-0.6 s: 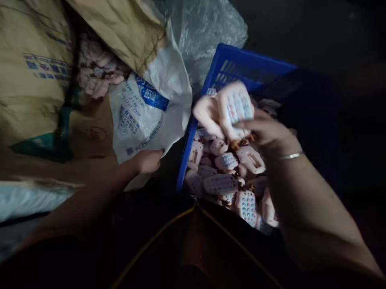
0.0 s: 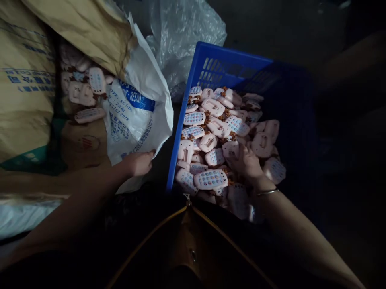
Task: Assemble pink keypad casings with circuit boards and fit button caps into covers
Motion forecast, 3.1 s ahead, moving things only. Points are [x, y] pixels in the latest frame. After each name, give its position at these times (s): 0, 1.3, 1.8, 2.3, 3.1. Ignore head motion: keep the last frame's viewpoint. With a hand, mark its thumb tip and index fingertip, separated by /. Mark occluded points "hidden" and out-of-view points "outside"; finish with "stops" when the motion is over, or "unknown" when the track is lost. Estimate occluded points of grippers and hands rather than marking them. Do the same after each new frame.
brown paper sack with white lining: [78, 100] [74, 99] [74, 99] [58, 104] [75, 101]
handful of pink keypad casings: [233, 152] [103, 106] [109, 119] stops
left hand: [148, 162]/[152, 156] [148, 162]/[154, 152] [148, 162]/[154, 151] [143, 171]/[148, 172] [151, 158]/[157, 155]
right hand: [229, 154]/[238, 146] [188, 84]/[189, 89] [190, 120]/[197, 116] [184, 136]/[193, 134] [188, 159]/[190, 151]

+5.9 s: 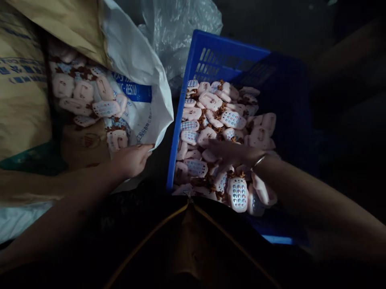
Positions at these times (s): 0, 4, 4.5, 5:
brown paper sack with white lining: [75, 100] [108, 94] [105, 96] [103, 98]
left hand: [148, 153]/[153, 148] [154, 151]/[154, 132] unknown

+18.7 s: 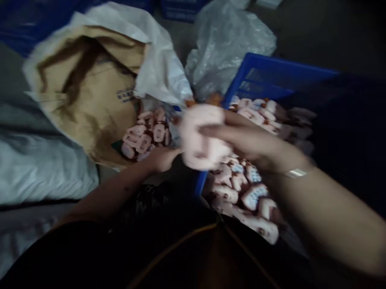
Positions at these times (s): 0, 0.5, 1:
brown paper sack with white lining: [106, 88] [159, 105] [150, 101]
left hand: [173, 159]/[184, 146] [179, 153]/[182, 144] [180, 154]/[184, 145]
right hand: [189, 120]/[183, 104] [268, 207]/[278, 214] [230, 153]/[233, 150]

